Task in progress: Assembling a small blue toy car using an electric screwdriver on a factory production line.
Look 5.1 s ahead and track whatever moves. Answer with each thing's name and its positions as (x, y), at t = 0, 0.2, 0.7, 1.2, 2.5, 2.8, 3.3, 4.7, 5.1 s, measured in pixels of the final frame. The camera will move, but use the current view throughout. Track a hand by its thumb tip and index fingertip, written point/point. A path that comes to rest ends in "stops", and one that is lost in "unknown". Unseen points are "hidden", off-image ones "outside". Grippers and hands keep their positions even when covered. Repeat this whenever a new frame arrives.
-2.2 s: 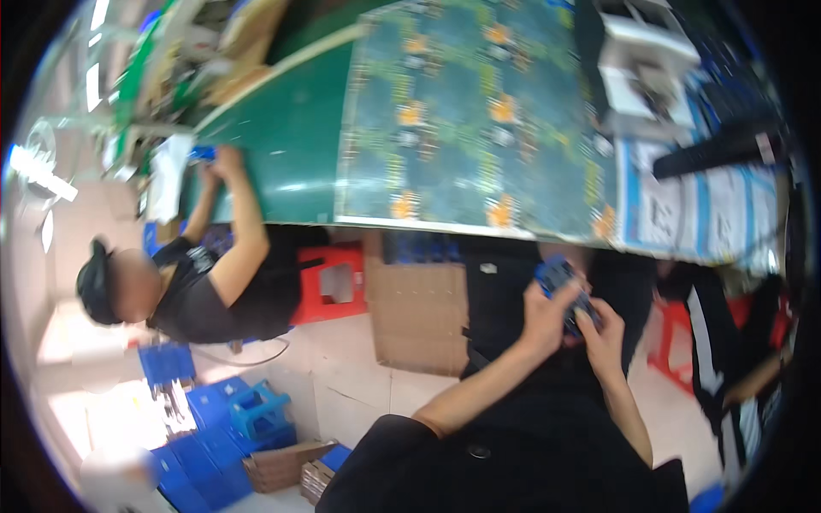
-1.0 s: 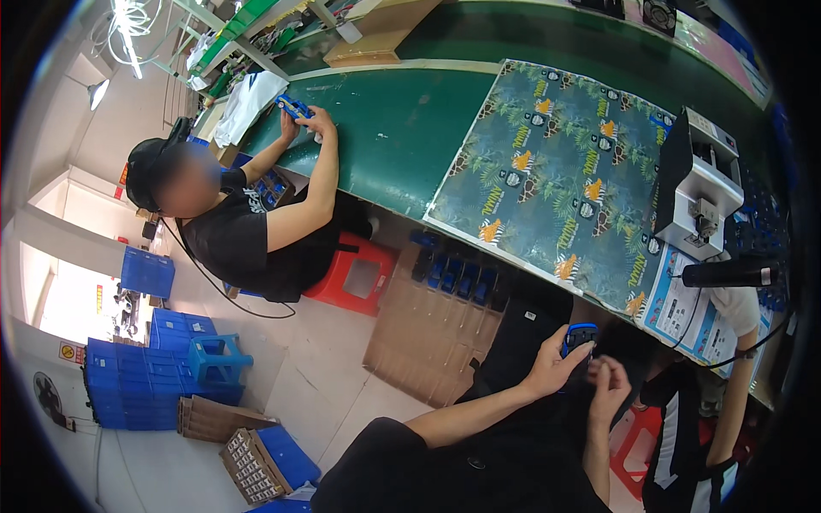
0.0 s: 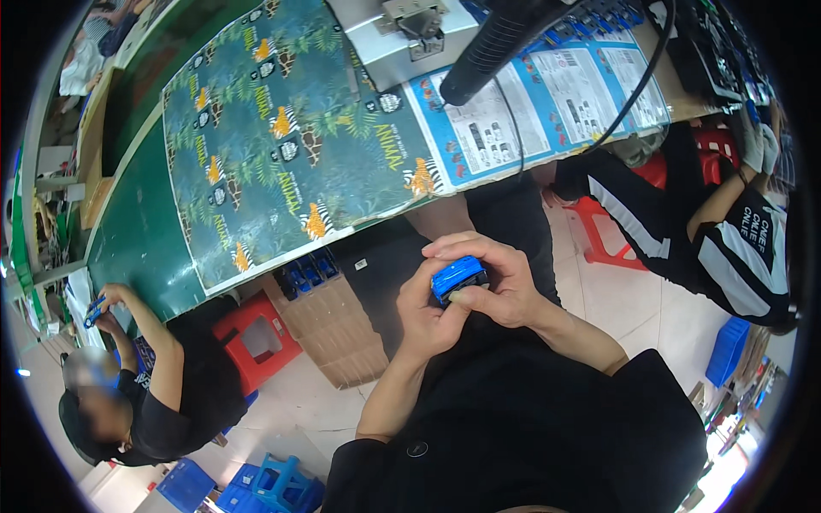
blue toy car: (458, 281) (468, 281) (461, 269) (448, 264) (358, 168) (371, 157) (400, 158) (379, 163) (378, 166)
black electric screwdriver: (494, 42) (494, 42) (494, 42) (494, 42) (515, 31) outside outside (474, 63) (466, 62)
left hand: (476, 290)/(462, 263) (484, 290)/(469, 264) (479, 275)/(468, 256) (465, 265)/(458, 248) (346, 140)/(346, 126) (366, 126)/(363, 119) (398, 130)/(393, 118) (377, 131)/(367, 113) (376, 135)/(367, 117)
right hand: (456, 300)/(442, 259) (465, 295)/(452, 262) (462, 267)/(451, 243) (469, 266)/(467, 243) outside unknown

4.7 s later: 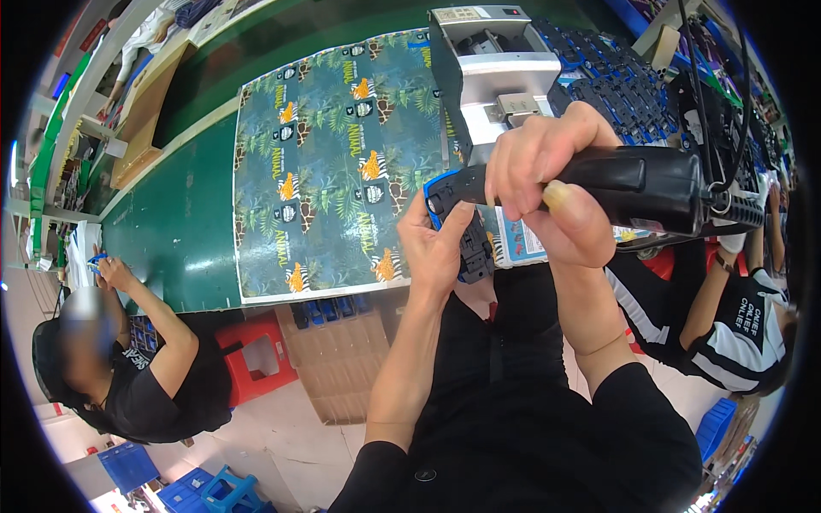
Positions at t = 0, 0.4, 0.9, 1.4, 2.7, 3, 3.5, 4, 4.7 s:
blue toy car: (462, 228) (462, 231) (453, 217) (451, 218) (463, 204) (455, 212) (451, 216) (461, 230) (465, 232)
black electric screwdriver: (584, 186) (581, 185) (622, 265) (599, 270) (583, 253) (590, 245) (619, 194) (574, 179) (581, 210)
left hand: (469, 201)/(459, 183) (468, 205)/(460, 187) (456, 189)/(449, 178) (454, 191)/(446, 181) (461, 171)/(457, 169) (458, 182)/(453, 174) (448, 185)/(442, 174) (468, 203)/(463, 186) (472, 208)/(470, 189)
right hand: (549, 190)/(545, 163) (558, 203)/(538, 154) (665, 299)/(630, 259) (605, 303)/(587, 263) (556, 320)/(555, 262) (589, 299)/(574, 246) (687, 206)/(648, 173) (581, 179)/(552, 149) (519, 257)/(523, 198)

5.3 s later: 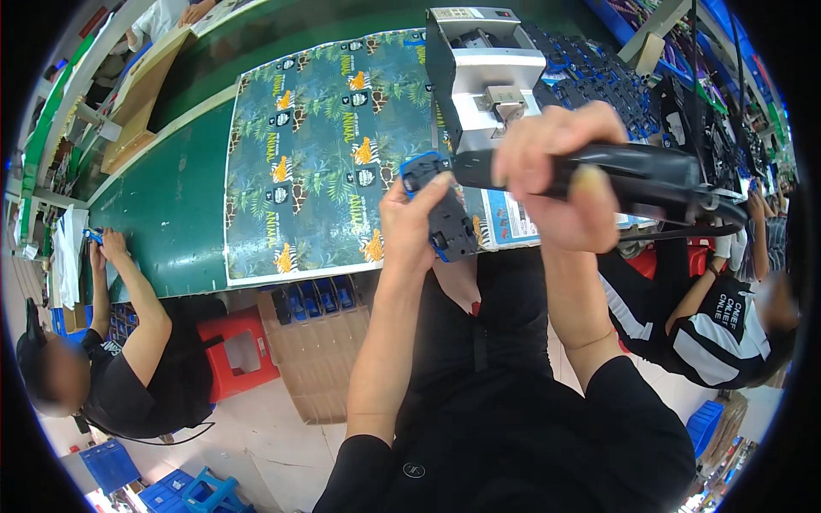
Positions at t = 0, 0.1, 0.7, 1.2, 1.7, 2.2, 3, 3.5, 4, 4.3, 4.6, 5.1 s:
blue toy car: (440, 206) (415, 205) (419, 202) (476, 246) (474, 246) (446, 247) (452, 235) (451, 237) (449, 237) (449, 236) stops
black electric screwdriver: (580, 176) (614, 178) (537, 191) (537, 208) (546, 192) (596, 178) (599, 203) (626, 177) (631, 121) (587, 66) (625, 125) (590, 180)
left hand: (443, 179)/(439, 166) (416, 178)/(412, 161) (382, 192)/(360, 156) (501, 285)/(495, 215) (496, 245)/(489, 209) (462, 226)/(458, 205) (466, 214)/(457, 195) (452, 203)/(457, 203) (457, 205)/(455, 204) (459, 205)/(454, 201) (464, 196)/(444, 167) (465, 199)/(455, 184)
right hand: (583, 178)/(553, 139) (641, 167)/(611, 142) (480, 210)/(481, 176) (507, 266)/(504, 227) (489, 228)/(493, 196) (553, 161)/(556, 158) (591, 193)/(580, 172) (652, 166)/(641, 147) (620, 91)/(619, 87) (526, 46)/(539, 52) (594, 92)/(591, 99) (575, 169)/(569, 151)

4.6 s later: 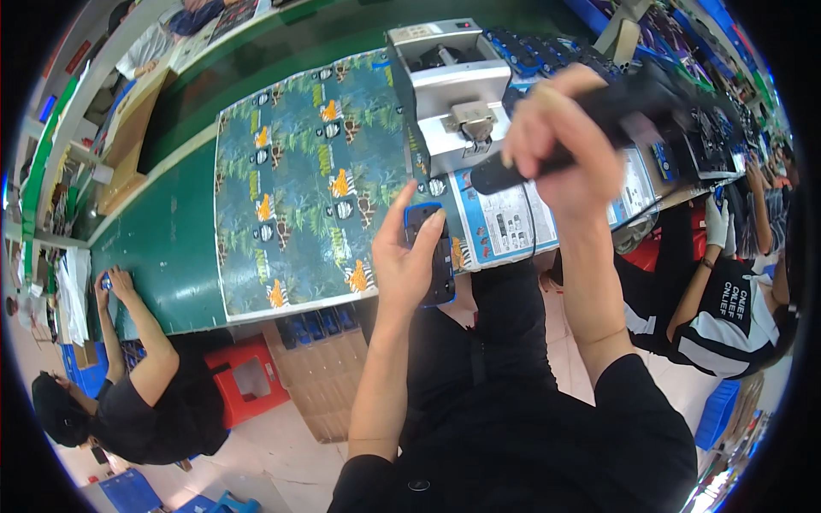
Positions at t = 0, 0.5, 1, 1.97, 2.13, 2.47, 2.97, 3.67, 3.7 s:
black electric screwdriver: (580, 132) (542, 201) (504, 222) (583, 37) (586, 49) (574, 192) (512, 220) (472, 236) (481, 236)
left hand: (437, 218)/(416, 190) (438, 221)/(428, 206) (439, 220)/(429, 205) (435, 228)/(425, 213) (437, 228)/(426, 213) (439, 222)/(429, 208) stops
right hand: (539, 101)/(540, 109) (523, 192)/(518, 172) (432, 268)/(463, 219) outside (630, 13)/(608, 16) (611, 188)/(592, 158) (481, 237)/(504, 201) (466, 268)/(466, 225) (475, 264)/(474, 223)

